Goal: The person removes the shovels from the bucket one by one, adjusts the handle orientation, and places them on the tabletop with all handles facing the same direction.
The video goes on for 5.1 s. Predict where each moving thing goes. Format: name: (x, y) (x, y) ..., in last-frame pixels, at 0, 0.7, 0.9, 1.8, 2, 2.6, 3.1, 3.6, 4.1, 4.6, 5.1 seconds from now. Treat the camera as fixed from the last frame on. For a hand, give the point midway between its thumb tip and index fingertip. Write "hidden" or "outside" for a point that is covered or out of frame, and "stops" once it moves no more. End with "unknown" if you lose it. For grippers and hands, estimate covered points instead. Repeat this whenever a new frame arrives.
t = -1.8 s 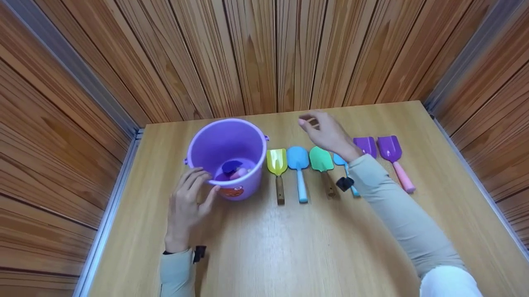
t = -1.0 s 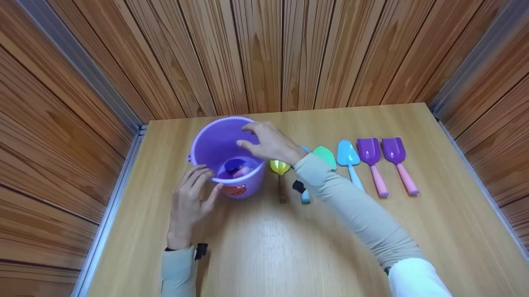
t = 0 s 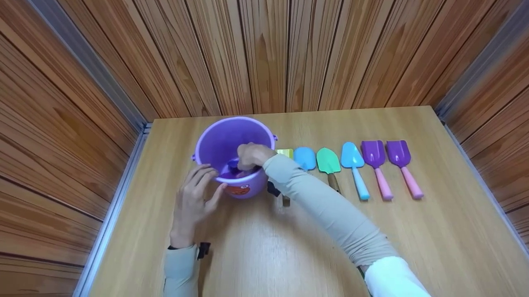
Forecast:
dark blue shovel with wooden handle: (235, 166) (236, 163) (237, 162) (249, 141) (251, 140) (266, 141) (288, 135) (309, 129) (333, 133) (359, 136) (380, 139)
right hand: (247, 169) (250, 165) (250, 160) (259, 147) (264, 146) (280, 145) (301, 145) (320, 142) (344, 145) (366, 149) (387, 151)

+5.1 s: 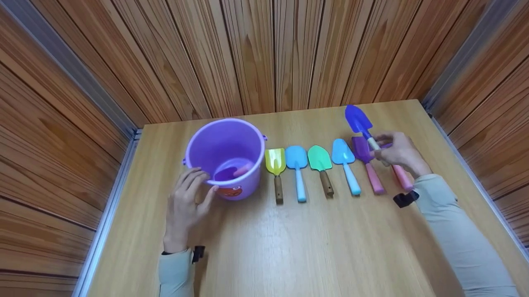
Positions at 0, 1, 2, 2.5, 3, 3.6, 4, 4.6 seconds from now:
dark blue shovel with wooden handle: (367, 134) (407, 146) (420, 159) stops
right hand: (376, 146) (413, 158) (426, 169) (425, 170) (425, 158) (363, 124) (311, 120) (253, 135)

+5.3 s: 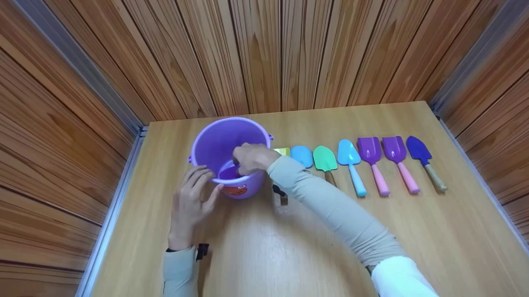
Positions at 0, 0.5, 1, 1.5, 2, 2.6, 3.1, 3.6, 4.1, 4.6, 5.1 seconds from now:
pointed purple shovel with pink handle: (236, 172) (238, 171) (238, 156) (250, 149) (266, 141) (300, 148) (317, 150) (346, 146) (379, 141) (407, 146) (441, 149)
right hand: (241, 169) (245, 169) (248, 158) (262, 158) (281, 154) (311, 163) (331, 164) (360, 158) (394, 153) (422, 157) (456, 162)

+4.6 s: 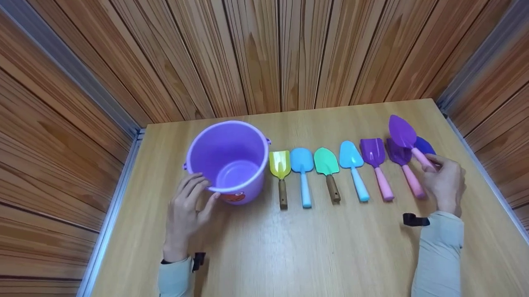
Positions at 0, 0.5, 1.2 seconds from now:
pointed purple shovel with pink handle: (412, 149) (449, 151) hidden
right hand: (429, 161) (464, 165) unknown

